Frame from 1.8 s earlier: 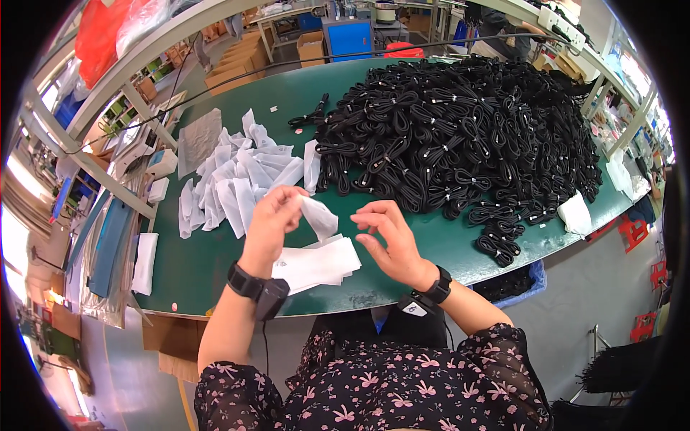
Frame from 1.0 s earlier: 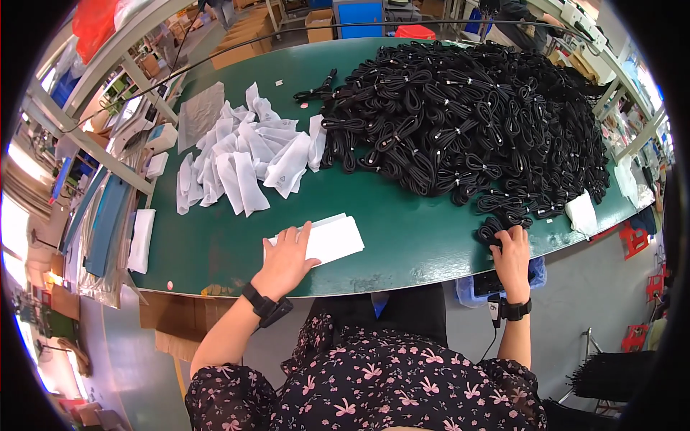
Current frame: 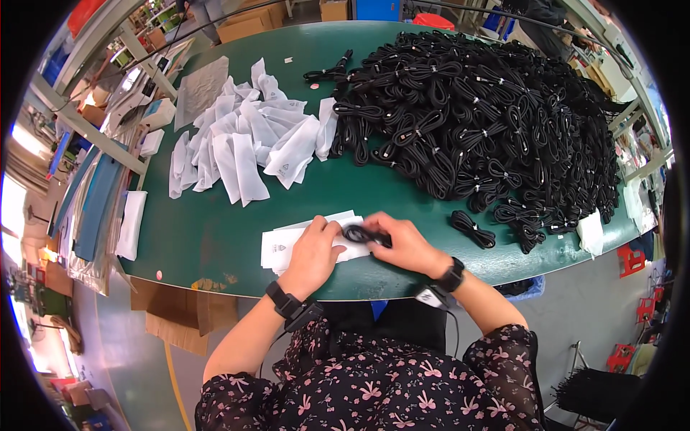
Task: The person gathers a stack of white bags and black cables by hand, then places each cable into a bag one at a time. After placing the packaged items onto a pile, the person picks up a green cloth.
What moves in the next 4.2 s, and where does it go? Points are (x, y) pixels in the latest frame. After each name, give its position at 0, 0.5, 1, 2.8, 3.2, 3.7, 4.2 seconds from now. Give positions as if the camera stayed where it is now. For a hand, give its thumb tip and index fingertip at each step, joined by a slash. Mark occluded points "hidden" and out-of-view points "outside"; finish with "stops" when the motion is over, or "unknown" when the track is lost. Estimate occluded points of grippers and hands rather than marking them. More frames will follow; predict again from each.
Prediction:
coiled black cable: (365, 235) (392, 236) (377, 241) (382, 228) (370, 255) (367, 245) hidden
small white bag: (296, 242) (302, 240) (298, 239) (300, 235) (303, 244) (333, 242) (270, 159)
left hand: (341, 248)/(338, 234) (341, 244)/(339, 239) (342, 245)/(340, 242) (339, 233)/(336, 231) (340, 238)/(337, 235) (351, 230)/(348, 228) (267, 156)/(263, 147)
right hand: (372, 251)/(368, 229) (388, 247)/(385, 231) (377, 249)/(376, 234) (375, 238)/(381, 226) (373, 253)/(373, 237) (370, 241)/(370, 224) (440, 222)/(442, 213)

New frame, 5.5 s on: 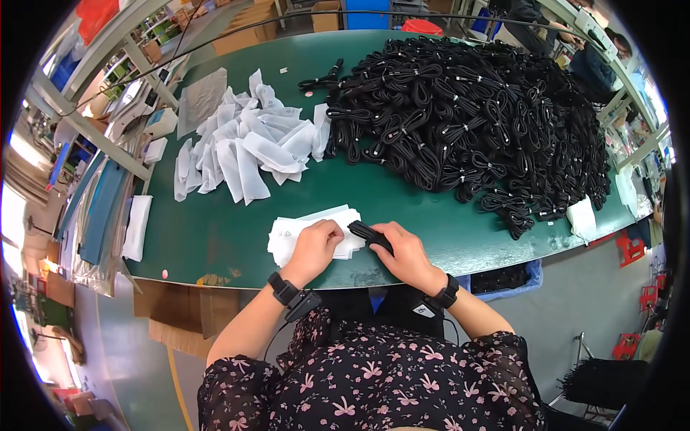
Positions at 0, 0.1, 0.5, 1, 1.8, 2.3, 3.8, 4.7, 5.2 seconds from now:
coiled black cable: hidden hidden hidden hidden hidden (424, 173) (360, 240) (360, 238) (372, 241)
small white bag: (302, 236) (303, 236) (299, 235) (296, 235) (338, 206) (318, 160) stops
small white bag: hidden hidden hidden hidden (325, 239) (325, 239) (299, 232) (298, 232) (321, 217)
left hand: (339, 238)/(337, 236) (339, 239)/(337, 236) (334, 235)/(332, 233) (332, 233)/(328, 232) (318, 187)/(317, 184) (339, 240)/(341, 229) (332, 235)/(332, 229) (334, 233)/(332, 228) (343, 236)/(344, 234)
right hand: (375, 246)/(375, 228) (373, 248)/(373, 230) (372, 245)/(372, 227) (367, 245)/(367, 229) (363, 217)/(362, 194) (418, 179)/(424, 168) (375, 254)/(375, 239) (376, 253)/(374, 239) (379, 229)/(381, 241)

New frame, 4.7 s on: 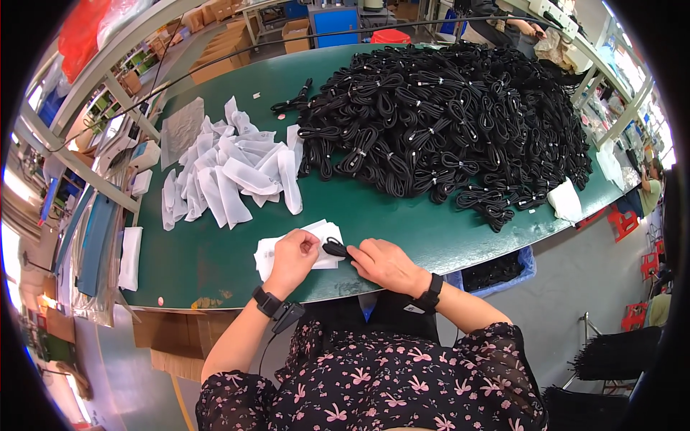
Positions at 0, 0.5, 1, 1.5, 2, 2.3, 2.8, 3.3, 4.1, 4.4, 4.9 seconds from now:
coiled black cable: (341, 250) (353, 252) (380, 227) (362, 236) (349, 230) hidden hidden hidden hidden hidden hidden
coiled black cable: hidden hidden hidden hidden hidden hidden hidden hidden (398, 209) (397, 201) (372, 238)
small white bag: (280, 250) (298, 233) (303, 225) (312, 224) (332, 220) (324, 220) (311, 205) (290, 180) stops
left hand: (317, 248)/(314, 244) (324, 250)/(324, 248) (307, 237)/(306, 233) (315, 234)/(315, 231) (330, 234)/(329, 230) (315, 225)/(315, 221) (294, 194)/(301, 185) (303, 271)/(305, 228) (306, 268)/(305, 246) (311, 256)/(310, 245) (328, 259)/(327, 252)
right hand: (358, 263)/(354, 249) (359, 240)/(361, 250) (369, 231)/(371, 214) (365, 246)/(366, 227) (354, 241)/(355, 229) (341, 242)/(340, 225) (323, 221)/(329, 200) (383, 197)/(382, 187) (396, 225)/(399, 206) (401, 215)/(404, 205) (379, 246)/(384, 237)

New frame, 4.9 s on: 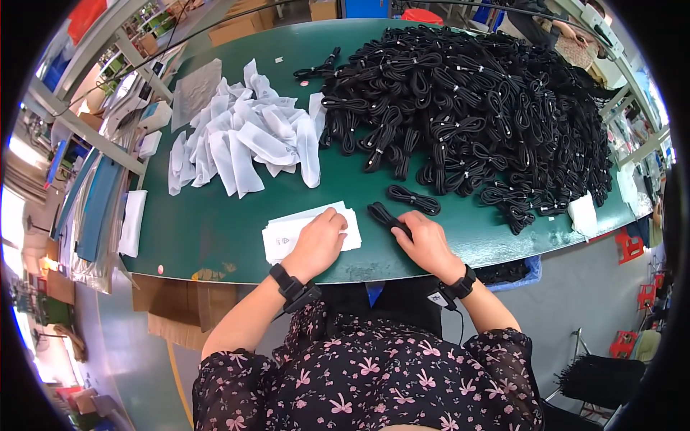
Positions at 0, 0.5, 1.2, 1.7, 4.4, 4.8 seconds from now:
coiled black cable: (389, 221) (378, 227) (376, 230) hidden (370, 237) (366, 238)
right hand: (397, 231)/(402, 221) (387, 239)/(392, 228) (385, 244)/(389, 230) unknown

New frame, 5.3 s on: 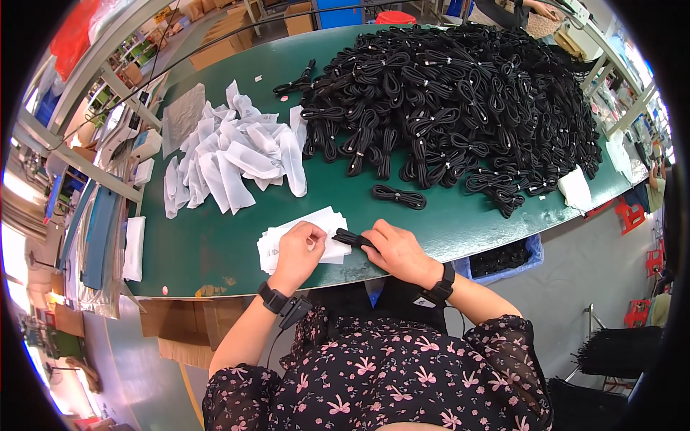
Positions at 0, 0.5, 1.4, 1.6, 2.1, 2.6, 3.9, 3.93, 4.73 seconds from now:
coiled black cable: (355, 239) (353, 237) (359, 225) (357, 224) (353, 239) (352, 228) hidden hidden hidden
small white bag: (286, 242) (285, 243) (287, 242) (285, 241) (284, 242) (329, 224) (227, 138) (227, 138) hidden
pile of bagged cables: (233, 151) (233, 151) (233, 151) (233, 151) (233, 151) (233, 151) (233, 151) (233, 151) (218, 147)
left hand: (322, 240)/(321, 236) (321, 240)/(319, 238) (325, 246)/(323, 242) (326, 241)/(322, 239) (321, 236)/(318, 235) (331, 233)/(330, 230) (240, 163)/(222, 139) (246, 171)/(228, 141) (235, 207)/(235, 166)
right hand: (366, 250)/(365, 237) (365, 247)/(364, 234) (366, 235)/(372, 228) (360, 228)/(367, 219) (360, 247)/(362, 234) (353, 236)/(354, 220) (330, 202)/(331, 179) (328, 202)/(330, 177) (264, 180)/(271, 133)

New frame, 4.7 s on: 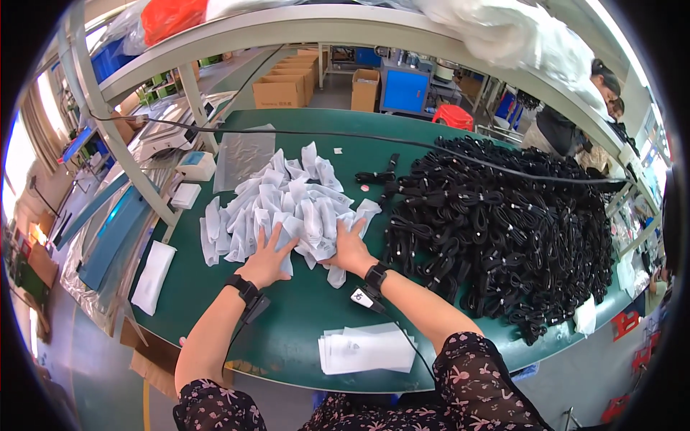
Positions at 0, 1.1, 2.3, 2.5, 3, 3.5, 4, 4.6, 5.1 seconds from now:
coiled black cable: hidden (453, 324) (403, 324) (419, 326) (445, 347) (435, 356) (429, 362) (419, 371) (426, 372)
small white bag: (365, 351) (365, 351) (365, 351) (365, 351) (365, 351) (355, 359) (356, 360) (354, 359) (369, 366)
pile of bagged cables: (287, 213) (272, 202) stops
left hand: (285, 281)/(298, 239) (371, 376)/(379, 343) (355, 366)/(355, 339) (385, 364)/(388, 348) (391, 358)/(394, 349) (385, 367)/(385, 363) (386, 362)/(382, 361) (384, 363)/(382, 361) (400, 363)/(402, 362)
right hand: (324, 265)/(344, 218) (448, 330)/(451, 312) (387, 325)/(389, 312) (398, 326)/(401, 314) (426, 344)/(429, 333) (422, 357)/(424, 345) (417, 364)/(419, 350) (412, 372)/(413, 359) (412, 372)/(415, 358)

